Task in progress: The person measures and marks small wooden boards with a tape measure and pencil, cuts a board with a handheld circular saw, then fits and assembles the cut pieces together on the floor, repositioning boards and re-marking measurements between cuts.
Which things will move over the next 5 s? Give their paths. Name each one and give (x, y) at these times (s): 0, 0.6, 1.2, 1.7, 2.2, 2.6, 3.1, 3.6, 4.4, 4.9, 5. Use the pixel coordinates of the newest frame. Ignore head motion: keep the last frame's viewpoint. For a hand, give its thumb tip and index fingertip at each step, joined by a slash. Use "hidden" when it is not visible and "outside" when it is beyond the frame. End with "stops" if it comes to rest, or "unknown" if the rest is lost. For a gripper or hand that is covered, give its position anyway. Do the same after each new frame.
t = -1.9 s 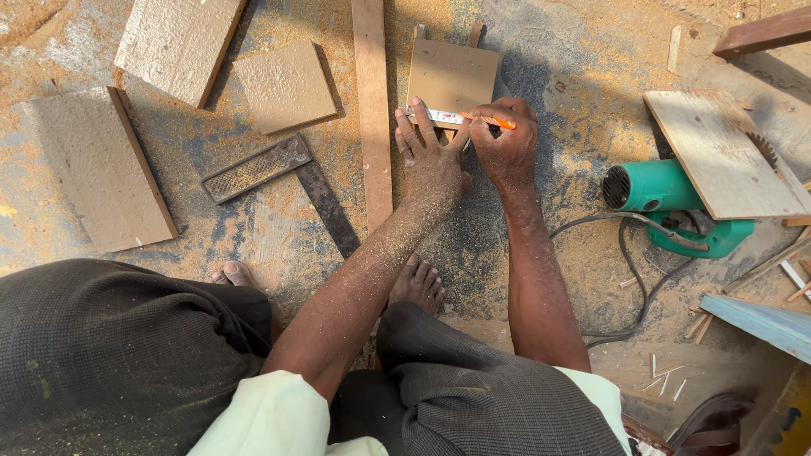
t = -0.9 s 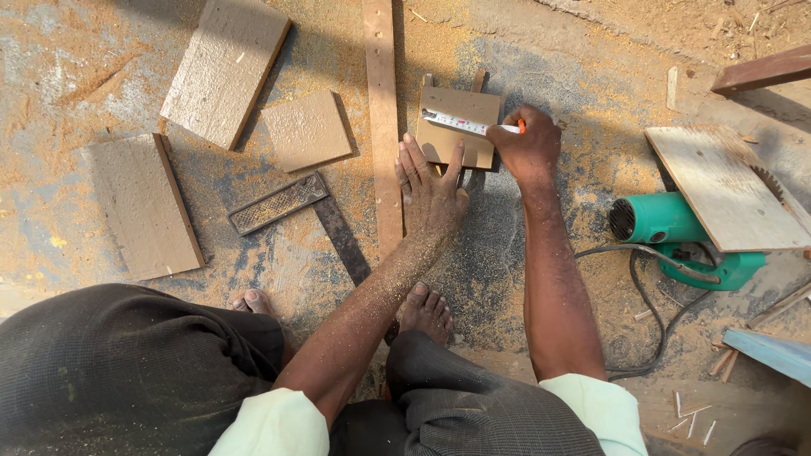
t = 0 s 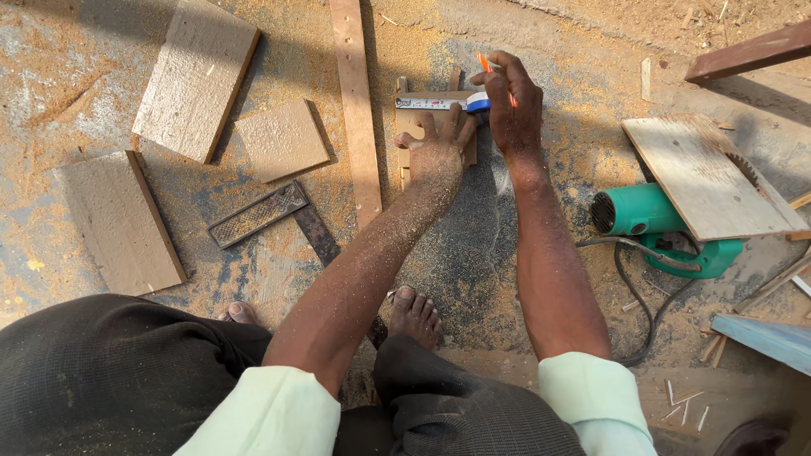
orange pencil: (494, 76) (478, 81) (481, 82) (494, 72) (495, 261) (469, 190) (464, 184) (453, 269) (410, 259) (424, 241) (436, 236)
blue and white tape measure: (478, 101) (470, 98) (470, 100) (479, 88) (477, 278) (481, 308) stops
long wooden strip: (356, 108) (356, 108) (356, 108) (356, 108) (356, 108) (356, 108) (356, 108) (356, 108) (368, 141) (415, 132) (432, 126)
left hand: (458, 161)/(471, 116) (462, 159)/(474, 109) (460, 157)/(476, 110) (460, 142)/(471, 100) (369, 114)/(362, 92) (417, 181)/(440, 94) (417, 179)/(442, 103) (304, 165)/(309, 140) (334, 153)/(312, 139) (418, 118)/(399, 88) (440, 119)/(428, 82)
right hand: (491, 76)/(488, 59) (473, 86)/(466, 84) (473, 84)/(468, 81) (478, 93)/(481, 66) (477, 272)/(488, 256) (426, 202)/(454, 186) (432, 204)/(449, 186) (435, 262)/(442, 253) (381, 266)/(414, 239) (403, 246)/(431, 225) (414, 241)/(443, 220)

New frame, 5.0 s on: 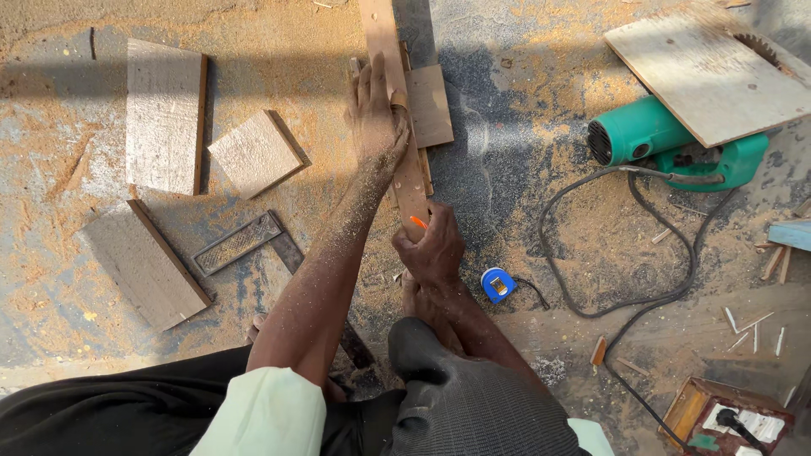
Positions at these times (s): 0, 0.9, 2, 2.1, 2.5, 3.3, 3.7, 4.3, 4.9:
orange pencil: (419, 223) (425, 215) (428, 211) (428, 210) (433, 222) (467, 275) stops
long wooden strip: (395, 101) (405, 94) (406, 94) (406, 93) (407, 96) (413, 106) (411, 90) stops
green circular saw with wooden base: (689, 119) (689, 119) (689, 119) (689, 119) (689, 119) (689, 119) (711, 80) (514, 134) (510, 132)
left hand: (395, 93)/(370, 56) (400, 90)/(399, 57) (400, 89)/(399, 55) (400, 90)/(400, 56) (399, 93)/(400, 54) (408, 95)/(409, 48) (406, 92)/(407, 42) (410, 83)/(409, 37) (413, 79)/(410, 33)
right hand: (401, 231)/(427, 202) (417, 216)/(440, 189) (414, 215)/(438, 188) (414, 216)/(439, 188) (415, 222)/(442, 188) (721, 228)/(710, 229) (766, 134)/(732, 114) (529, 191)/(559, 140) (522, 190)/(551, 137)

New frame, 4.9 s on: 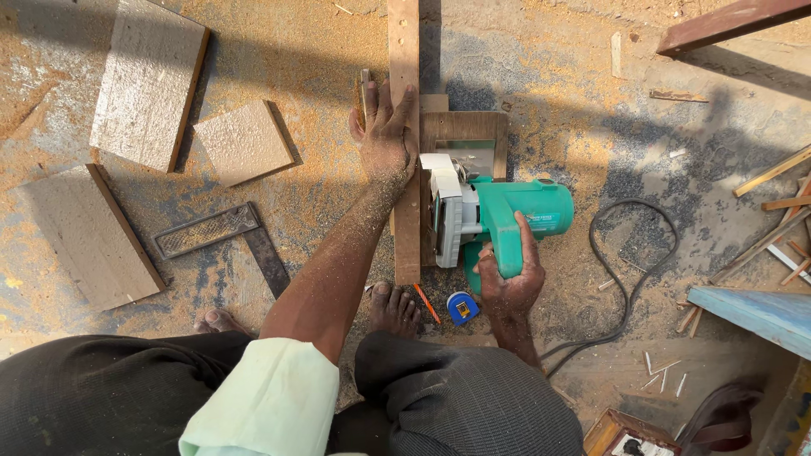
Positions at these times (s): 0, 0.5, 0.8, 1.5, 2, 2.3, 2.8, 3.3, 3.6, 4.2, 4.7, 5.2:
small square wooden board: (432, 104) (432, 104) (432, 104) (432, 104) (432, 104) (432, 104) (432, 104) (383, 185) (233, 183) (92, 179) (73, 213) (19, 285)
small square wooden board: (243, 143) (243, 143) (243, 143) (243, 143) (243, 143) (243, 143) (243, 143) (243, 143) (243, 143) (187, 155) (197, 169) (180, 231)
long wooden strip: (405, 134) (405, 127) (404, 121) (331, 123) (306, 133) stops
green circular saw with wooden base: (488, 208) (488, 158) (490, 105) (609, 174) (608, 211) (601, 201) stops
narrow wooden offcut: hidden hidden hidden (437, 143) (465, 157) (481, 192) (697, 299) hidden hidden hidden hidden hidden
left hand: (405, 126)/(410, 85) (409, 119)/(409, 84) (406, 123)/(408, 85) (352, 137)/(325, 102) (469, 188)/(479, 98) (444, 156)/(508, 199) (395, 181)/(392, 182) (126, 225)/(134, 218) (168, 219)/(170, 204) (161, 173)/(122, 114) (156, 205)/(83, 137) (111, 206)/(129, 187)
right hand: (488, 253)/(519, 212) (489, 193)/(519, 150) (492, 126)/(522, 84) (658, 222)/(643, 209) (618, 255)/(594, 245) (527, 290)/(552, 260) (713, 338)/(685, 309) (418, 177)/(457, 146) (317, 170)/(326, 153) (176, 198)/(201, 136) (201, 220)/(216, 158) (207, 275)/(170, 197)

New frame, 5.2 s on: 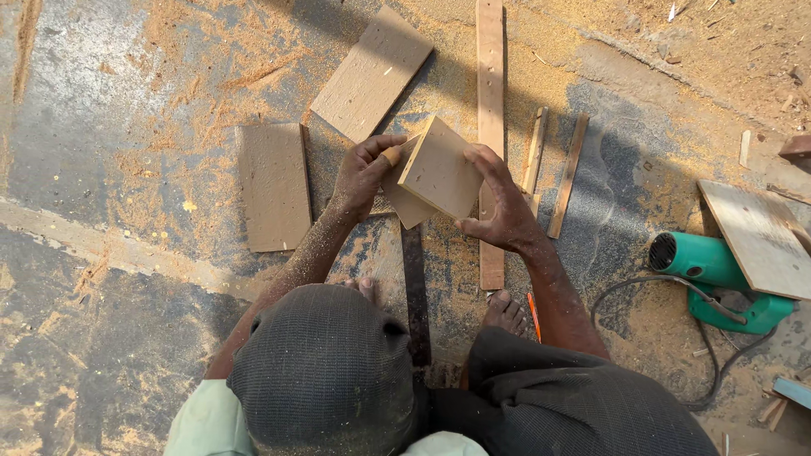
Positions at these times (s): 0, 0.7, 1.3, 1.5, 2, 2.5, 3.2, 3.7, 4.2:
small square wooden board: (444, 168) (448, 184) (427, 210) (438, 205) (449, 199) (453, 203) (444, 190) (456, 198) (435, 189)
small square wooden board: (404, 193) (407, 203) (417, 173) (409, 173) (392, 217) (409, 231) (402, 237) (406, 243) (406, 243)
left hand: (398, 150)/(405, 141) (402, 157)/(380, 130) (363, 155)/(403, 156) (375, 154)/(403, 157) (371, 153)/(391, 162) (381, 168)/(397, 189) (376, 188)/(389, 207) (418, 220)/(403, 158) (409, 189)/(397, 156)
right hand: (458, 227)/(469, 151) (457, 235)/(474, 157) (457, 229)/(474, 155) (466, 212)/(474, 173) (478, 213)/(492, 173) (481, 209)/(480, 184) (477, 204)/(474, 186) (479, 204)/(467, 188) (471, 202)/(474, 178)

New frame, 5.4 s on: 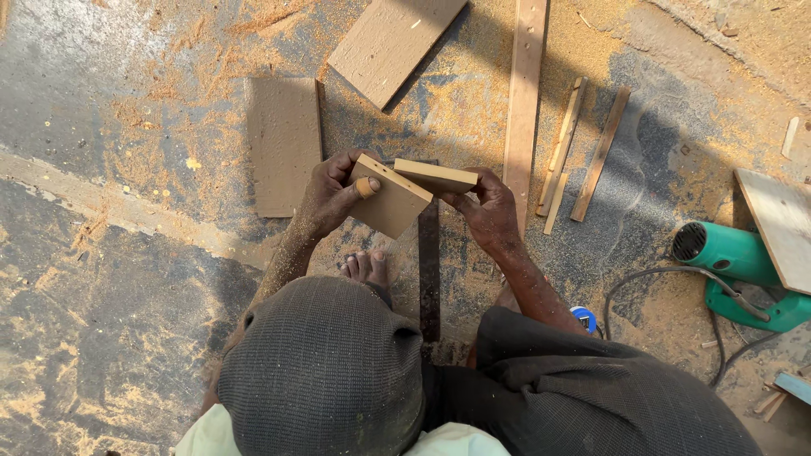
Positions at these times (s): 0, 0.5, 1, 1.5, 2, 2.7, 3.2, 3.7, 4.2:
small square wooden board: (388, 196) (396, 188) (183, 154) (185, 162) (182, 138) (174, 207) stops
small square wooden board: (436, 176) (417, 163) (216, 158) (213, 174) (215, 146) (210, 214) stops
rectangular wooden board: (397, 38) (397, 38) (397, 38) (397, 38) (397, 38) (397, 38) (488, 78) (527, 132) (551, 174)
left hand: (375, 184)/(376, 167) (371, 164)/(377, 128) (155, 128)/(140, 111) (210, 205)/(128, 146) (208, 176)/(126, 117) (416, 82)/(377, 7) (436, 116)/(483, 113) (484, 125)/(494, 121) (503, 169)/(518, 158)
right hand: (446, 200)/(455, 182) (428, 217)/(428, 194) (368, 141)/(373, 140) (453, 176)/(454, 173) (374, 124)/(377, 121) (509, 208)/(505, 197) (535, 161)/(540, 136) (554, 167)/(576, 128) (629, 186)/(586, 148)

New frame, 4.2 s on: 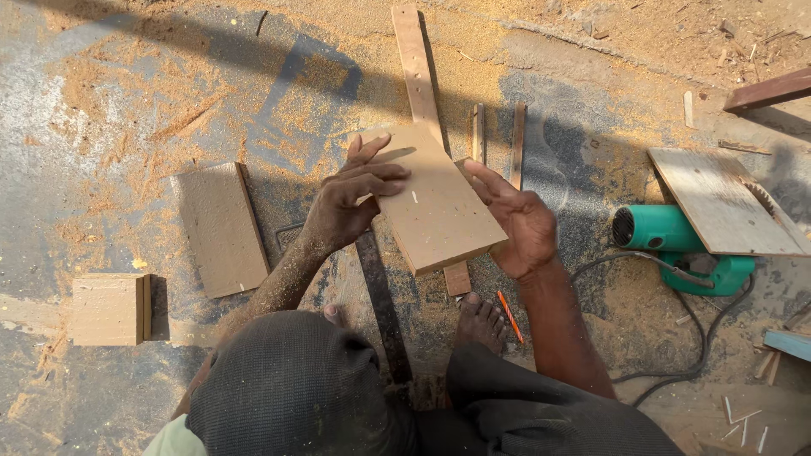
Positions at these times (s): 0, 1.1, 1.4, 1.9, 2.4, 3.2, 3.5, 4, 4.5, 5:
orange pencil: (511, 317) (511, 317) (511, 317) (511, 317) (511, 317) (511, 317) (511, 317) (515, 315) (570, 228) (559, 217)
blue and white tape measure: (551, 316) (551, 316) (562, 314) (559, 274) (590, 221) (566, 214) (566, 214) (575, 212) (572, 209) (570, 204)
rectangular wooden board: (435, 199) (531, 157) (554, 155) stops
left hand: (394, 203)/(401, 190) (492, 169)/(482, 136) (487, 175)/(484, 178) (551, 264)/(546, 262) (510, 219)/(504, 211) (541, 249)/(544, 210) (556, 257)/(559, 213) stops
right hand: (502, 194)/(463, 166) (552, 190)/(569, 177) (555, 318)/(568, 286) (551, 271)/(564, 274) (579, 223)/(583, 210) (564, 214)/(559, 210) (561, 212)/(557, 210) (538, 315)/(544, 319) (586, 221)/(585, 214) (568, 211)/(568, 205)

